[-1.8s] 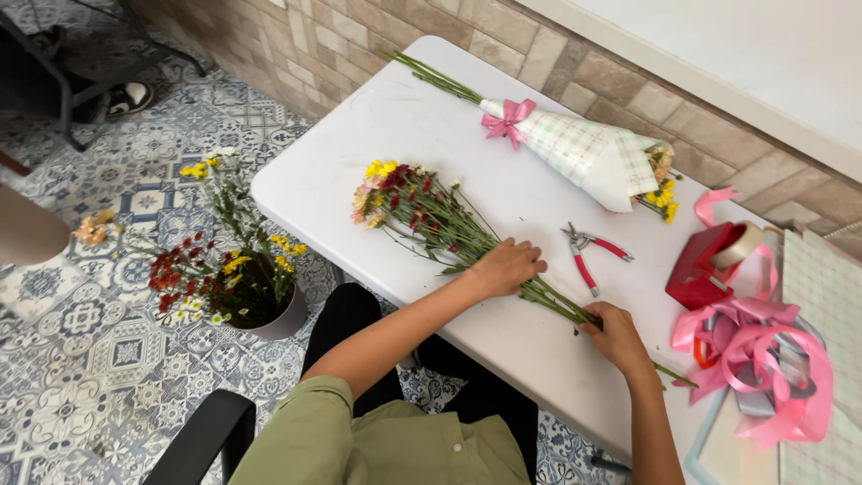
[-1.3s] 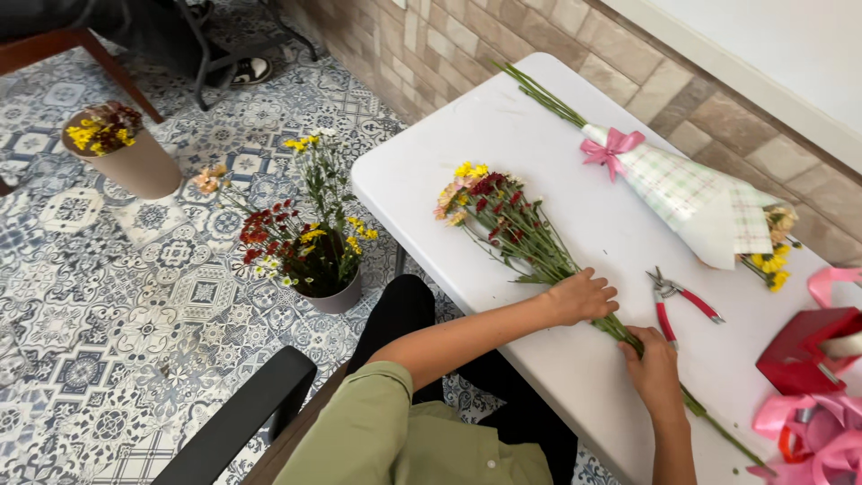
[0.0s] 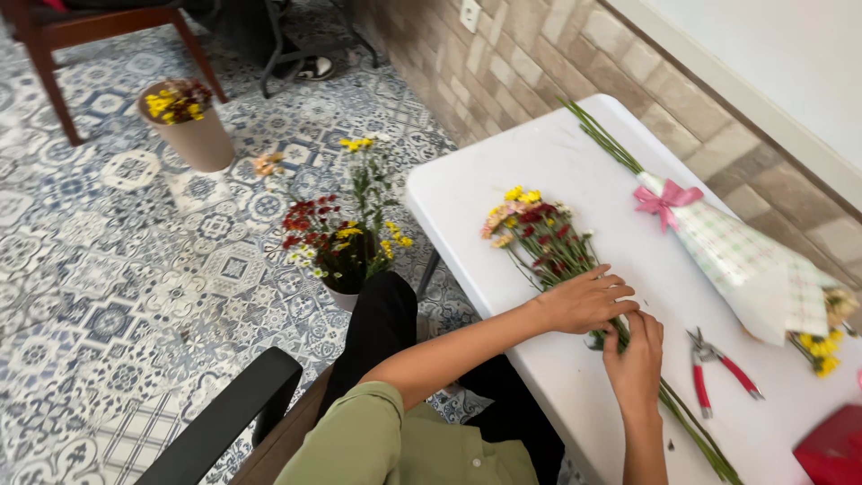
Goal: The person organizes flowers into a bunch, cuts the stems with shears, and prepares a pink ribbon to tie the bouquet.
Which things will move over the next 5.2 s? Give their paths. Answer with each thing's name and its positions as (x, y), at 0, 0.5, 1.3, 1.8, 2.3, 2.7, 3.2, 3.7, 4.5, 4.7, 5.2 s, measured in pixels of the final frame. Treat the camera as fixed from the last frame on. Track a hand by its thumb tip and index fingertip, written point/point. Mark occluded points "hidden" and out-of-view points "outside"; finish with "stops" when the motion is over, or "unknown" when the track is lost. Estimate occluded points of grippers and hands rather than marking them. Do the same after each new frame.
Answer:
bunch of mixed flowers: (572, 276) (599, 292) stops
yellow flower sprig: (347, 236) (347, 236) (347, 236) (337, 240) (346, 245) (354, 238) (343, 214) (348, 202) (334, 195) (349, 187) (362, 190)
small white flower sprig: hidden hidden hidden hidden hidden (335, 242) (332, 222) hidden hidden hidden (351, 218)
left hand: (610, 328)/(633, 307) (426, 256)/(429, 248) (352, 270)/(344, 266) (351, 268)/(341, 262) (352, 267)/(341, 258) (348, 260)/(335, 245) (352, 243)/(319, 228) (359, 227)/(357, 223) (354, 206)/(352, 214) (362, 231)/(334, 227) (351, 238)/(347, 252)
right hand: (614, 332)/(625, 309) (440, 261)/(438, 256) (360, 260)/(357, 255) (344, 248)/(345, 240) (355, 255)/(355, 249) (361, 249)/(362, 242) (349, 230)/(346, 222) (350, 213)/(349, 201) (358, 223)/(356, 223) (362, 221)/(361, 224) (368, 223)/(369, 224)

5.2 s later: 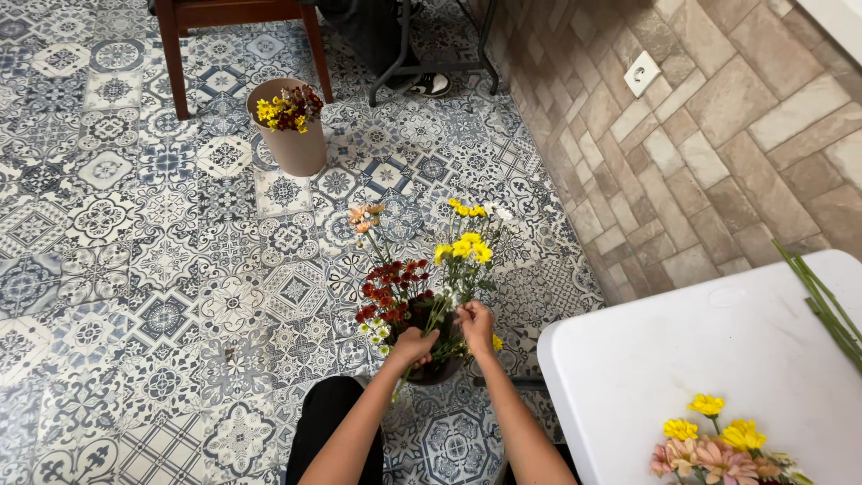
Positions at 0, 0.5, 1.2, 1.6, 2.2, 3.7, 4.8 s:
yellow flower sprig: (463, 267) (453, 241) (454, 245) (500, 327) (485, 345) (483, 343) outside
small white flower sprig: (442, 299) (442, 281) (432, 266) (433, 275) (435, 297) hidden hidden
left hand: (437, 330)/(425, 338) (432, 326)/(429, 310) (425, 307)/(428, 297) (418, 328)/(409, 317) (423, 319)/(423, 316) (473, 360)/(483, 336) outside
right hand: (459, 306)/(460, 307) (445, 308)/(445, 307) (454, 310)/(452, 305) (455, 336)/(450, 339) (456, 364)/(461, 375) (459, 347)/(455, 340) outside

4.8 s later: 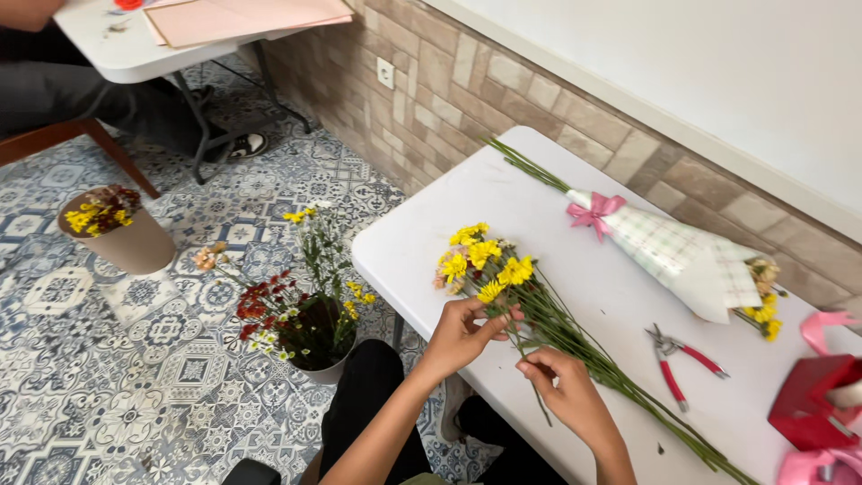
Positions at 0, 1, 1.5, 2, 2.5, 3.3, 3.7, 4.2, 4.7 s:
bunch of mixed flowers: (559, 323) (552, 316) (545, 313) (543, 310) (538, 305) (532, 309) stops
yellow flower sprig: (498, 283) (529, 280) (517, 288) (517, 284) (507, 281) (501, 276) stops
left hand: (510, 318)/(518, 310) (583, 352)/(585, 349) (594, 355)/(597, 354) (592, 348)/(590, 352) (590, 345)/(585, 347) (593, 360)/(597, 337) (592, 383)/(595, 338) (595, 376)/(602, 332) (600, 377)/(602, 329)
right hand: (521, 365)/(529, 380) (617, 358)/(612, 354) (611, 364)/(610, 353) (609, 362)/(609, 353) (598, 356)/(598, 348) (596, 367)/(597, 344) (681, 368)/(688, 352) (847, 407)/(853, 422) (847, 408)/(852, 420)

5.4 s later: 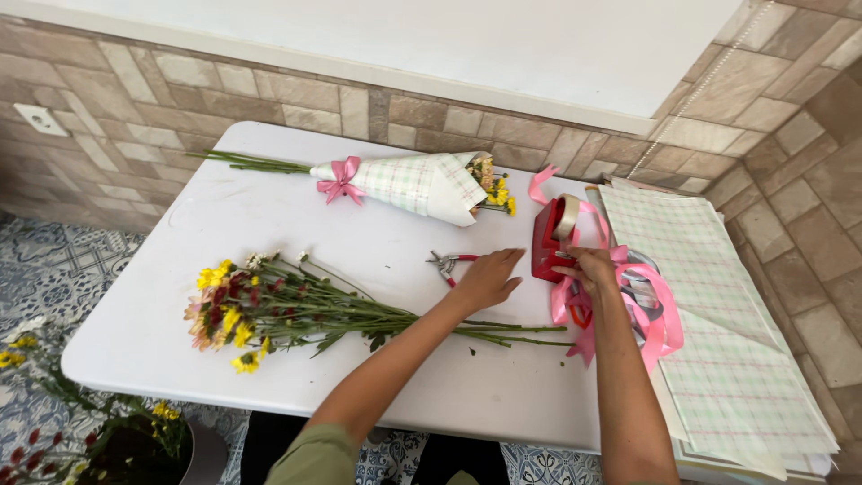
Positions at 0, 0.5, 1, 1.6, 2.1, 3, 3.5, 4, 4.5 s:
strip of clear tape: hidden (567, 250) (565, 268) (565, 281) (562, 291) (568, 297) (565, 293) (558, 302) (581, 312)
left hand: (520, 279)/(523, 251) (547, 261)/(549, 240) (547, 261)/(547, 244) (545, 261)/(546, 244) (547, 261)/(547, 245) (555, 261)/(546, 248) (542, 261)/(546, 248) (551, 267)/(547, 250) (537, 255)/(542, 240)
right hand: (564, 243)/(566, 247) (567, 252)/(568, 256) (562, 283)/(562, 283) (560, 306)/(561, 305) (553, 320)/(554, 321) (567, 331)/(569, 327) (568, 324)/(571, 320) (551, 339)/(554, 339) (596, 330)/(598, 334)

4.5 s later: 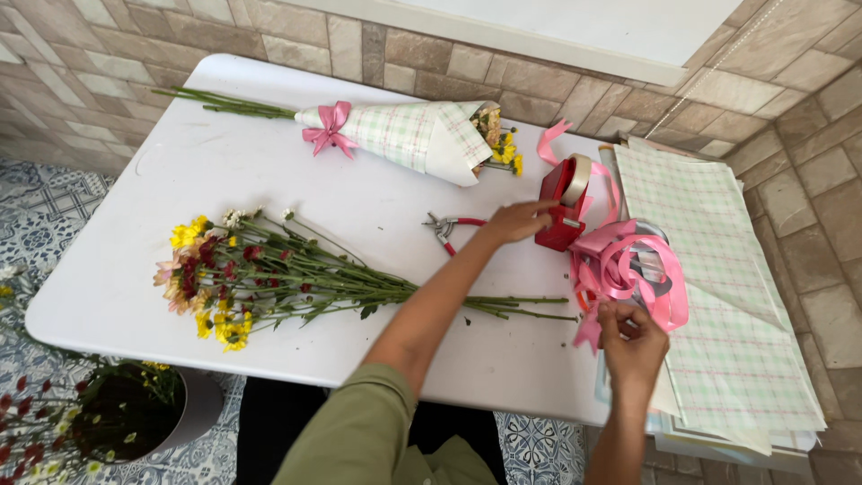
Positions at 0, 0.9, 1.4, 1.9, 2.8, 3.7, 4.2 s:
loose pink ribbon: (630, 273) (606, 292) (612, 288) (590, 298) (562, 324) stops
strip of clear tape: (593, 286) (589, 281) (607, 281) (588, 294) (390, 286) (376, 295) (389, 279)
left hand: (550, 221)/(555, 205) (571, 303)/(569, 293) (546, 285)/(539, 285) (579, 325)/(575, 260) (377, 329)/(381, 317) (358, 310)/(353, 302) (383, 294)/(379, 275)
right hand: (608, 305)/(609, 309) (615, 278)/(619, 296) (676, 288)/(678, 304) (613, 290)/(631, 308) (409, 284)/(410, 262) (397, 291)/(395, 289) (401, 282)/(398, 278)

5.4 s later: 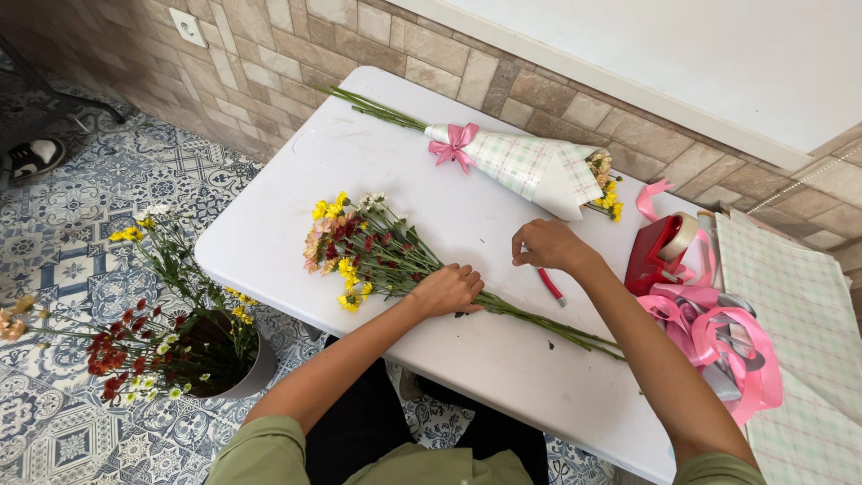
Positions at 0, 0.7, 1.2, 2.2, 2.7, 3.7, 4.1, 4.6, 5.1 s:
bunch of mixed flowers: (420, 272) (414, 263) (410, 266) (406, 255) (408, 264) (410, 267) (413, 266) (414, 270) (421, 266)
strip of clear tape: (500, 272) (494, 270) (508, 265) (485, 284) (487, 290) (486, 295) (486, 296) (482, 297) (502, 301)
left hand: (482, 307)/(471, 288) (490, 292)/(485, 270) (490, 295)/(496, 281) (485, 281)/(491, 266) (481, 293)/(495, 278) (479, 303)/(469, 285) (479, 303)/(467, 286) (478, 303)/(468, 286) (502, 310)/(493, 293)
right hand: (516, 261)/(518, 259) (498, 266)/(498, 262) (519, 247)/(519, 232) (484, 292)/(478, 297) (490, 290)/(482, 299) (486, 286)/(489, 286) (487, 293)/(493, 283) (474, 309)/(481, 281) (502, 314)/(506, 287)

